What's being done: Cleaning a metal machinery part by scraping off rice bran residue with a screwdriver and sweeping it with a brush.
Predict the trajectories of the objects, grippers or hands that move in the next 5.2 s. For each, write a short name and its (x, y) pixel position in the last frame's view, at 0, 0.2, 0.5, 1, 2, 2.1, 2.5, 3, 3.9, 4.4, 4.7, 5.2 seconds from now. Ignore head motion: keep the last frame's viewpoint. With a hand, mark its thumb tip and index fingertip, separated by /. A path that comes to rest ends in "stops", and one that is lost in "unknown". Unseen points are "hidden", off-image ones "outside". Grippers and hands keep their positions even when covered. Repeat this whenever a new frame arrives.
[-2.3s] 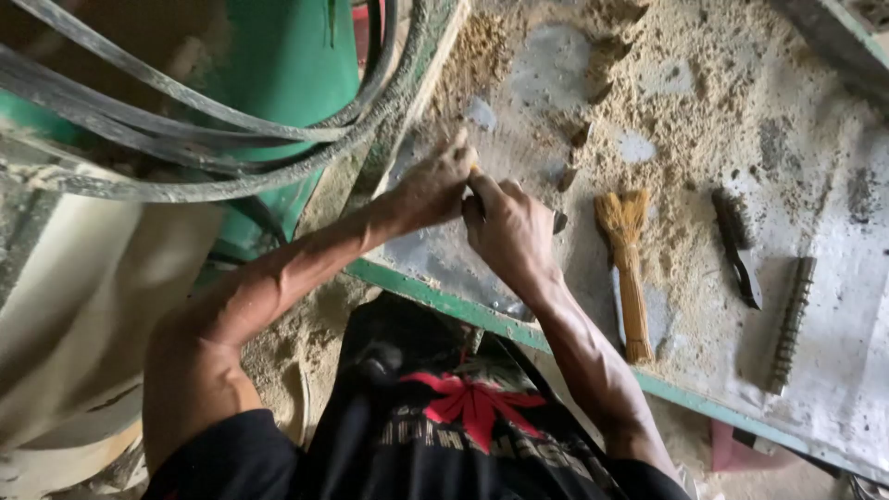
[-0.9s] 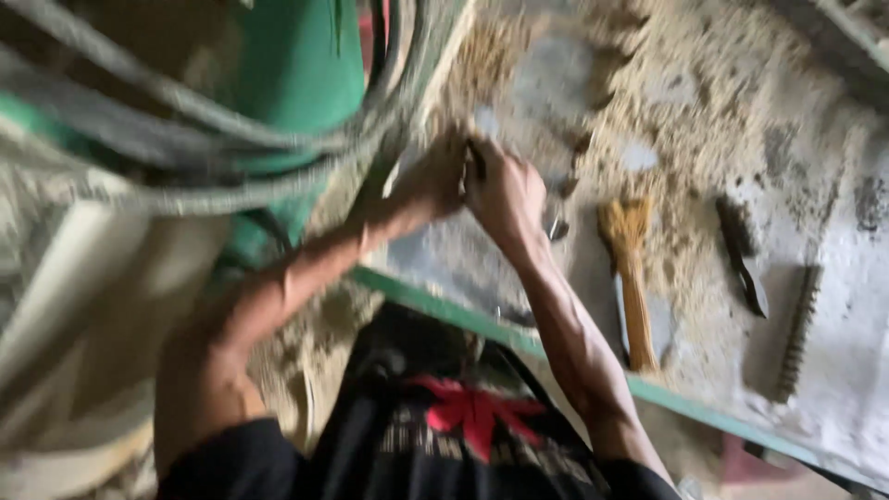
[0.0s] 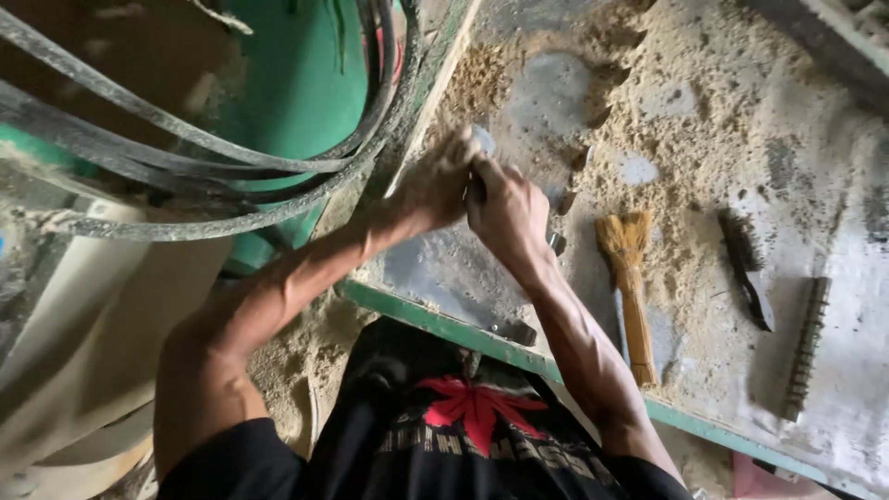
screwdriver with black and yellow handle: (476, 181) (482, 204) (479, 193) (477, 190) (451, 310) (448, 314) (453, 322) (452, 334) (440, 333) stops
straw hand brush: (631, 292) (631, 292) (631, 292) (631, 292) (640, 242) (591, 220) (589, 140) (573, 112) (509, 154) (504, 185) (598, 123) (668, 91)
left hand: (471, 187)/(467, 175) (477, 198)/(473, 162) (476, 185)/(475, 149) (480, 184)/(477, 177) (451, 284)/(479, 269) (457, 302)/(471, 276) (458, 317)/(477, 287) (446, 331)/(478, 298) (452, 327)/(467, 300) (449, 323)/(460, 300) (442, 327)/(461, 298) (450, 324)/(464, 302)
right hand: (477, 183)/(478, 163) (478, 204)/(483, 187) (469, 190)/(474, 173) (473, 188)/(478, 183) (633, 259)/(650, 234) (592, 243)/(595, 215) (574, 154)/(567, 152) (561, 112)/(560, 116) (513, 157)/(516, 156) (500, 206)/(479, 199) (595, 127)/(591, 142) (638, 128)/(629, 110)

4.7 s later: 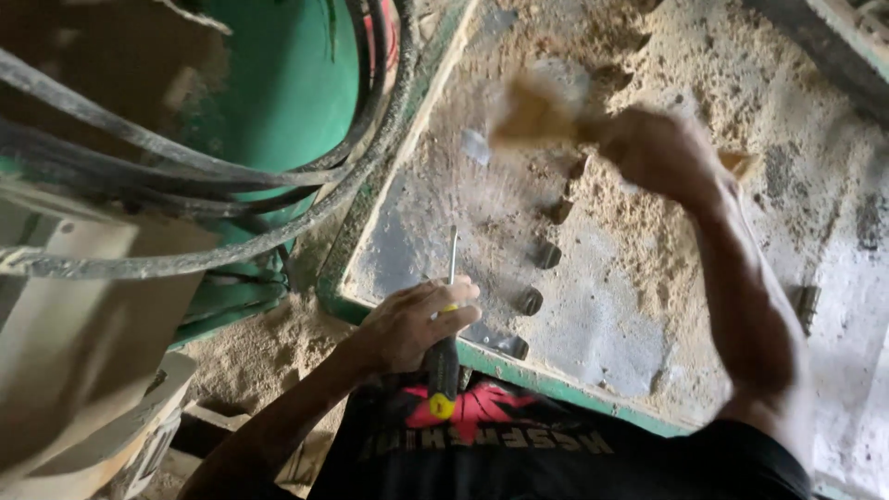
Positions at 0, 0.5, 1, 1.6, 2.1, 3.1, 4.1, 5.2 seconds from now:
screwdriver with black and yellow handle: (444, 344) (445, 345) (448, 331) (446, 323) (458, 331) (505, 315) (481, 335) (490, 335)
straw hand brush: (618, 135) (693, 105) (656, 159) (640, 207) (650, 311) (653, 385) (618, 344) (739, 355)
left hand: (452, 341)/(473, 312) (460, 338)/(474, 316) (456, 336)/(480, 309) (454, 328)/(475, 303) (469, 333)/(492, 312) (514, 318)/(520, 311) (509, 322)/(487, 321) (519, 320)/(497, 318)
right hand: (612, 135)/(606, 149) (657, 138)/(648, 119) (632, 158)/(607, 146) (646, 207)/(626, 179) (650, 326)/(650, 287) (678, 392)/(631, 339) (618, 368)/(613, 332) (707, 373)/(682, 349)

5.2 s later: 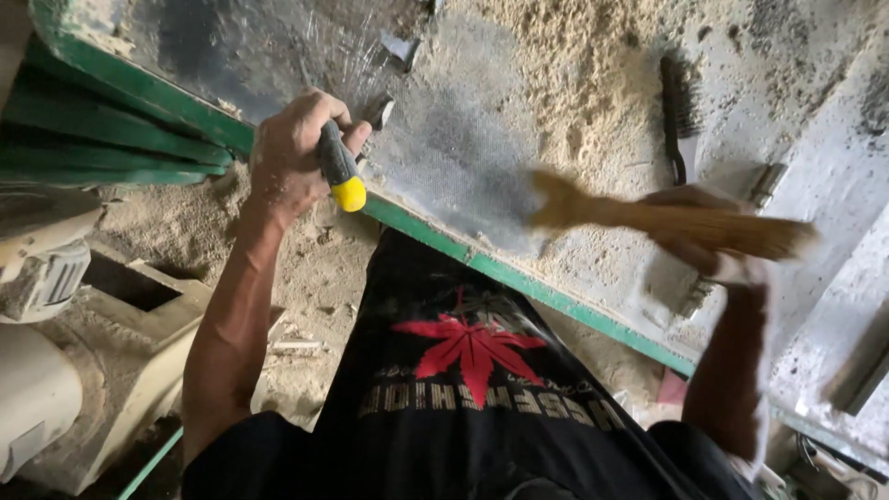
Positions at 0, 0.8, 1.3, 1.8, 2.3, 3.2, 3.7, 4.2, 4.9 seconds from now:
screwdriver with black and yellow handle: (331, 142) (326, 139) (323, 142) (326, 148) (395, 200) (389, 188) (389, 186) (387, 189) (395, 193)
straw hand brush: (667, 222) (677, 226) (586, 100) (496, 128) (595, 16) outside outside outside (497, 48)
left hand: (369, 130)/(342, 124) (363, 128)/(340, 121) (356, 128)/(333, 122) (358, 133)/(338, 130) (429, 179)/(409, 172) (417, 169)/(400, 162) (415, 167)/(397, 161) (415, 168)/(396, 162) (422, 172)/(405, 164)
right hand: (628, 246)/(610, 223) (656, 249)/(624, 216) (570, 154)/(530, 158) (476, 151)/(473, 156) (537, 5)/outside outside (434, 21)/outside (394, 8)/outside (454, 72)/(443, 59)

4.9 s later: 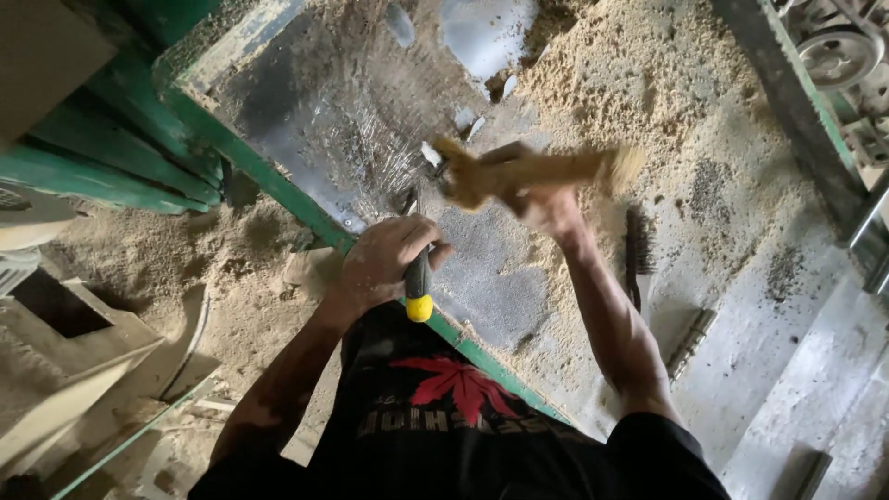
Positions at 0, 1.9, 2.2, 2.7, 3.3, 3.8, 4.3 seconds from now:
screwdriver with black and yellow handle: (418, 264) (430, 271) (429, 271) (417, 277) (422, 279) (410, 269) (393, 272)
straw hand brush: (535, 171) (328, 15) outside (353, 26) (264, 36) (364, 5) outside
left hand: (448, 251)/(434, 241) (462, 252)/(444, 252) (462, 254)/(444, 252) (451, 264)/(437, 259) (454, 261)/(436, 257) (446, 257)/(429, 254) (428, 253)/(415, 253)
right hand: (495, 178)/(488, 165) (331, 42)/(330, 20) outside (343, 53)/(337, 37) (234, 59)/(204, 49) (323, 19)/(303, 45) outside

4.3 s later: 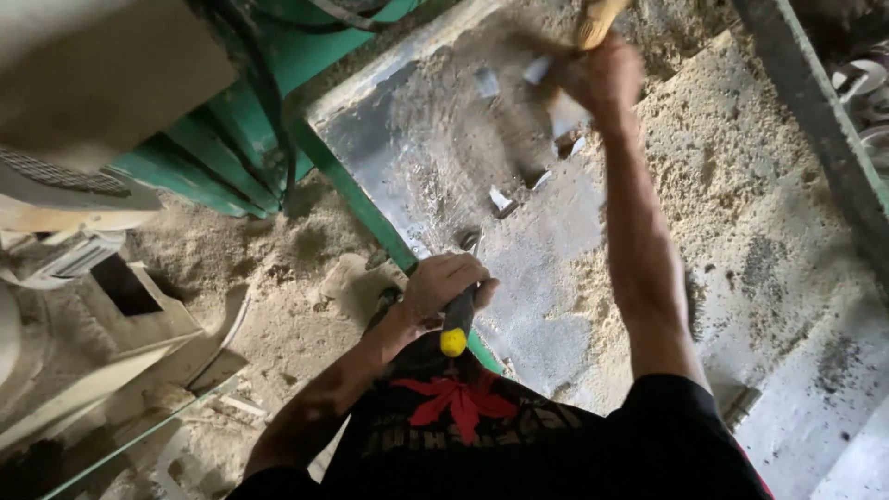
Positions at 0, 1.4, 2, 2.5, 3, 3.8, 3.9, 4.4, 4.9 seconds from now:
straw hand brush: (581, 42) (679, 182) (590, 102) (659, 195) (628, 196) (655, 288) (628, 294) (621, 336) (696, 248)
right hand: (564, 46)/(564, 31) (647, 186)/(644, 162) (586, 101)/(598, 85) (618, 216)/(628, 226) (603, 190)/(600, 182) (644, 268)/(630, 237) (629, 304)/(595, 266) (651, 293)/(644, 274) (661, 258)/(641, 220)

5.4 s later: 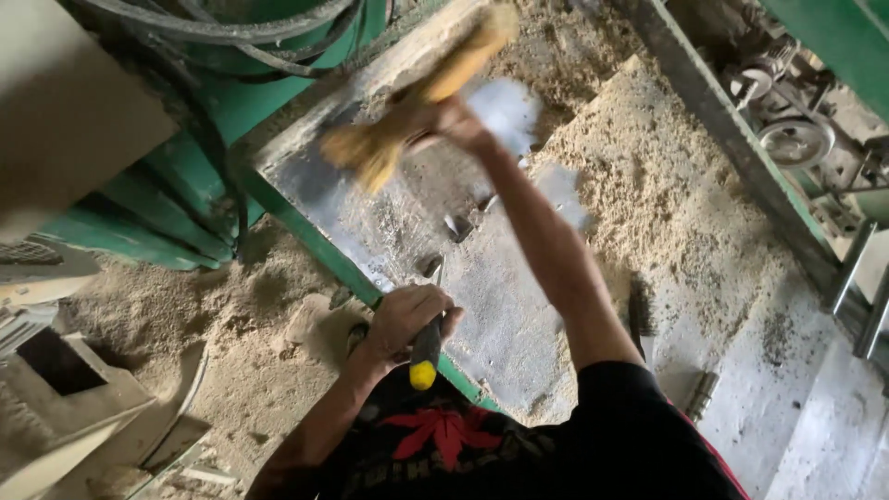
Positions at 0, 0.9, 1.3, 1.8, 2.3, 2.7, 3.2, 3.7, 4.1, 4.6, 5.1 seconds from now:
screwdriver with black and yellow handle: (429, 328) (427, 326) (417, 326) (426, 325) (504, 317) (515, 279) (520, 289) (522, 294) (525, 298) (541, 298) (536, 288)
straw hand brush: (420, 103) (413, 145) (398, 174) (650, 141) (584, 311) (603, 306) (612, 252) (634, 386) (673, 362) (667, 388) (682, 407)
left hand: (459, 313)/(448, 314) (458, 308)/(445, 310) (449, 305)/(438, 306) (459, 307)/(447, 307) (535, 316)/(522, 307) (541, 289)/(528, 281) (548, 292)/(539, 283) (550, 295)/(537, 288) (551, 297)/(543, 292) (567, 300)/(557, 294) (565, 292)/(550, 286)
right hand: (432, 130)/(408, 121) (419, 164)/(415, 139) (368, 192)/(347, 200) (581, 181)/(584, 180) (574, 314)/(572, 317) (594, 311)/(592, 317) (612, 259)/(602, 259) (610, 374)/(609, 363) (639, 347)/(644, 336) (621, 383)/(626, 367) (635, 407)/(640, 392)

